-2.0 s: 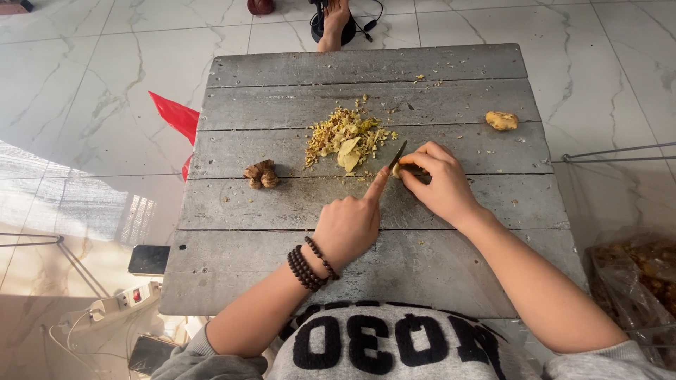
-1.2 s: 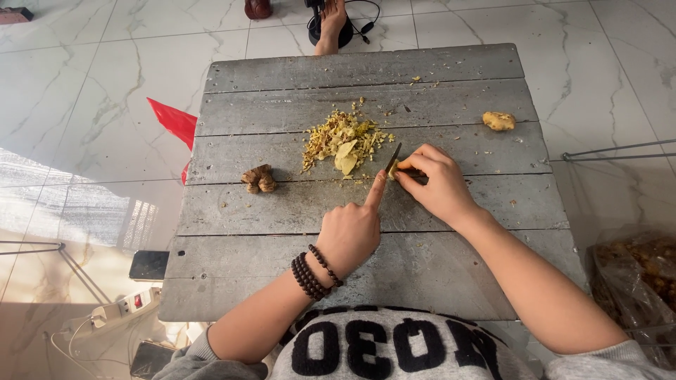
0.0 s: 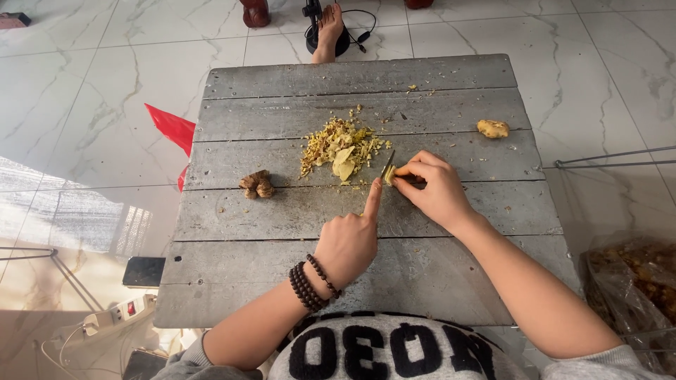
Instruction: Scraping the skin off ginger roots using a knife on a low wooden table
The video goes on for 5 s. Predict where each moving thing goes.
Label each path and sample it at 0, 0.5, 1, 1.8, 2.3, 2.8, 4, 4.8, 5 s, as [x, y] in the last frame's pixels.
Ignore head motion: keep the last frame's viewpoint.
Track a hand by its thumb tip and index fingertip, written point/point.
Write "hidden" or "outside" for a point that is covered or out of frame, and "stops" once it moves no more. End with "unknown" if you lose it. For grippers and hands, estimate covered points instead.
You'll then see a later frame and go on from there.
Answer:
left hand: [361, 225]/[375, 179] [363, 226]/[381, 181] [364, 226]/[382, 182] [361, 235]/[379, 188] [364, 226]/[380, 178] [365, 226]/[382, 183] [368, 217]/[388, 174] [365, 218]/[379, 173] [370, 222]/[386, 179]

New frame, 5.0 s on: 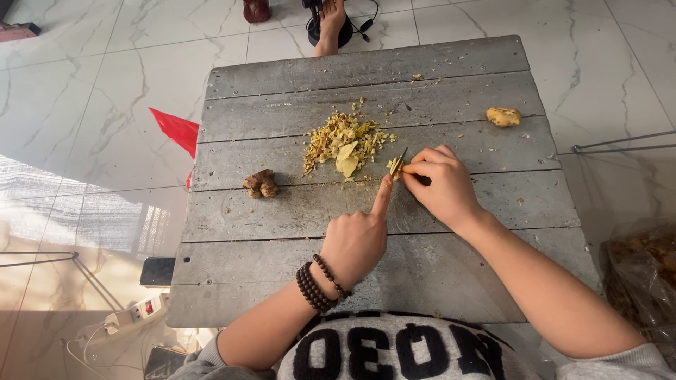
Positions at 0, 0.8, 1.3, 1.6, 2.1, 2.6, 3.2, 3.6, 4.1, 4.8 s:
small knife: [397, 165] [401, 165] [390, 141] [395, 147] [390, 166] [385, 169] [388, 171] [388, 171] [388, 171] [398, 166]
left hand: [373, 221]/[388, 177] [371, 215]/[391, 173] [364, 196]/[371, 153] [370, 203]/[380, 154] [364, 211]/[378, 176] [361, 215]/[373, 179] [366, 220]/[377, 180] [366, 222]/[379, 181] [366, 220]/[378, 181] [370, 218]/[387, 179]
right hand: [406, 174]/[405, 170] [407, 175]/[405, 171] [409, 170]/[395, 157] [404, 174]/[400, 165] [408, 169]/[409, 164] stops

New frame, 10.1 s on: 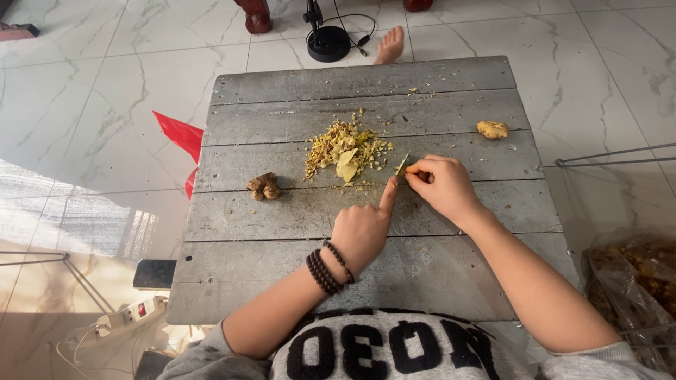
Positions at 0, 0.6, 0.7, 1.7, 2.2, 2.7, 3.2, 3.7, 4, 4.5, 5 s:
small knife: [399, 169] [383, 162] [391, 163] [398, 175] [400, 165] stops
left hand: [375, 218]/[393, 180] [360, 212]/[376, 172] [364, 214]/[381, 175] [376, 229]/[391, 188] [375, 214]/[388, 175] stops

